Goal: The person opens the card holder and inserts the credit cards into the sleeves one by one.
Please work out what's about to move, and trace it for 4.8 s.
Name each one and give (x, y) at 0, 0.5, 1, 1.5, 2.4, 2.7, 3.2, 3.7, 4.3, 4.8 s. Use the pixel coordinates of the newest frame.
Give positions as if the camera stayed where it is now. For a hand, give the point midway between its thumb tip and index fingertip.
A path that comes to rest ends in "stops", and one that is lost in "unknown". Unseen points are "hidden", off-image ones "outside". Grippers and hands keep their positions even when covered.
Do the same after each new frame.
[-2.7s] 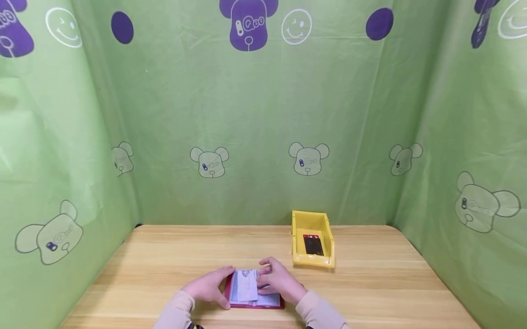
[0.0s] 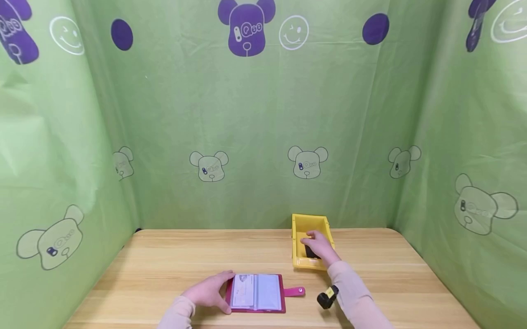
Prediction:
black credit card: (312, 251) (310, 250) (306, 248) (304, 248) (303, 247) (301, 246) (301, 246) (303, 244) (305, 245) (297, 252)

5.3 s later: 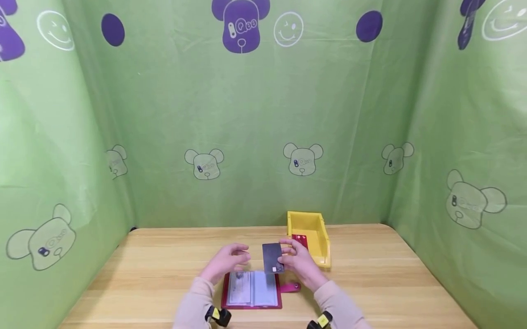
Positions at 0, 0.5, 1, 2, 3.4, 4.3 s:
black credit card: (273, 258) (268, 265) (264, 265) (244, 276) (248, 286) (246, 285)
left hand: (262, 252) (270, 259) (270, 259) (251, 263) (255, 275) (254, 275)
right hand: (292, 249) (287, 254) (285, 254) (283, 277) (286, 284) (285, 282)

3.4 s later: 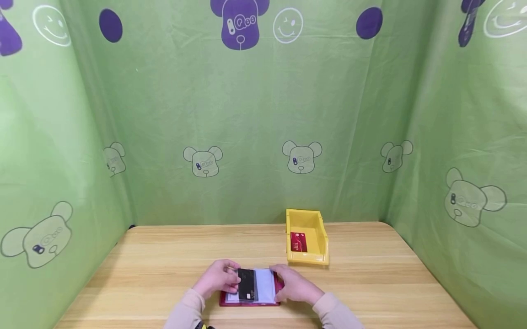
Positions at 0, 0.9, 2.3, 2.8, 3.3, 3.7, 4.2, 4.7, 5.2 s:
black credit card: (246, 284) (245, 283) (257, 283) (260, 284) (261, 284) (261, 284) (263, 278) (252, 282) (239, 283)
left hand: (253, 273) (252, 273) (264, 280) (265, 282) (266, 285) (273, 282) (280, 279) (267, 279) (246, 284)

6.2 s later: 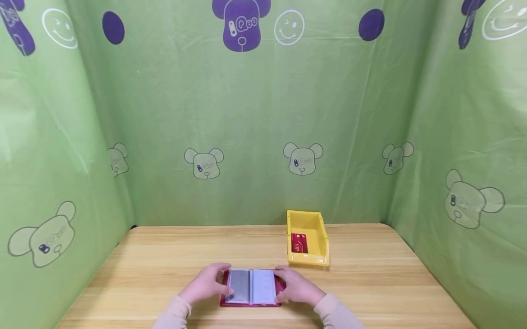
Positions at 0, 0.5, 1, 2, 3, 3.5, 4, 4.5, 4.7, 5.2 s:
red VIP card: (299, 243) (299, 243) (299, 243) (299, 243) (297, 239) (298, 238) (298, 235) (300, 230) (300, 233) (288, 251)

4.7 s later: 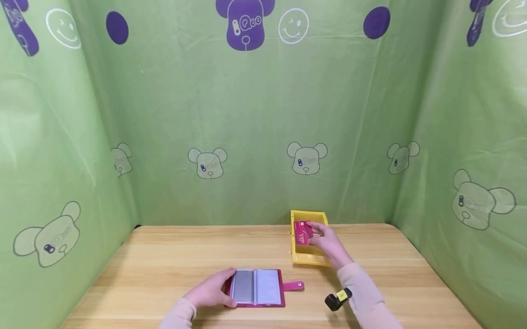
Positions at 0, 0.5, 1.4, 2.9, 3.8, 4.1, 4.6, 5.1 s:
red VIP card: (304, 233) (292, 251) (270, 281) (256, 283) (253, 284) (251, 284) (250, 284) (246, 285)
right hand: (320, 231) (308, 246) (283, 272) (270, 277) (272, 278) (272, 279) (271, 280) (268, 282)

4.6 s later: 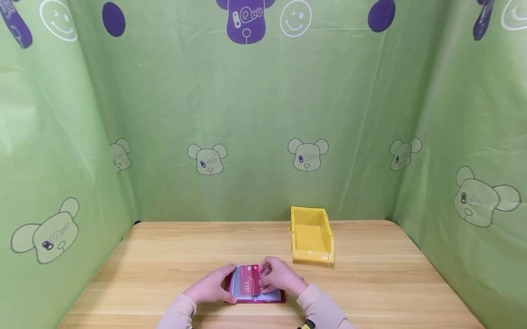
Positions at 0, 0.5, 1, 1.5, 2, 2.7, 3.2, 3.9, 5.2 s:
magenta card holder: (255, 285) (255, 285) (255, 285) (255, 284) (256, 285) (256, 285) (257, 283) (268, 283) (270, 284)
right hand: (272, 277) (268, 279) (267, 279) (277, 270) (288, 272) (293, 280) (293, 281) (293, 281) (291, 274)

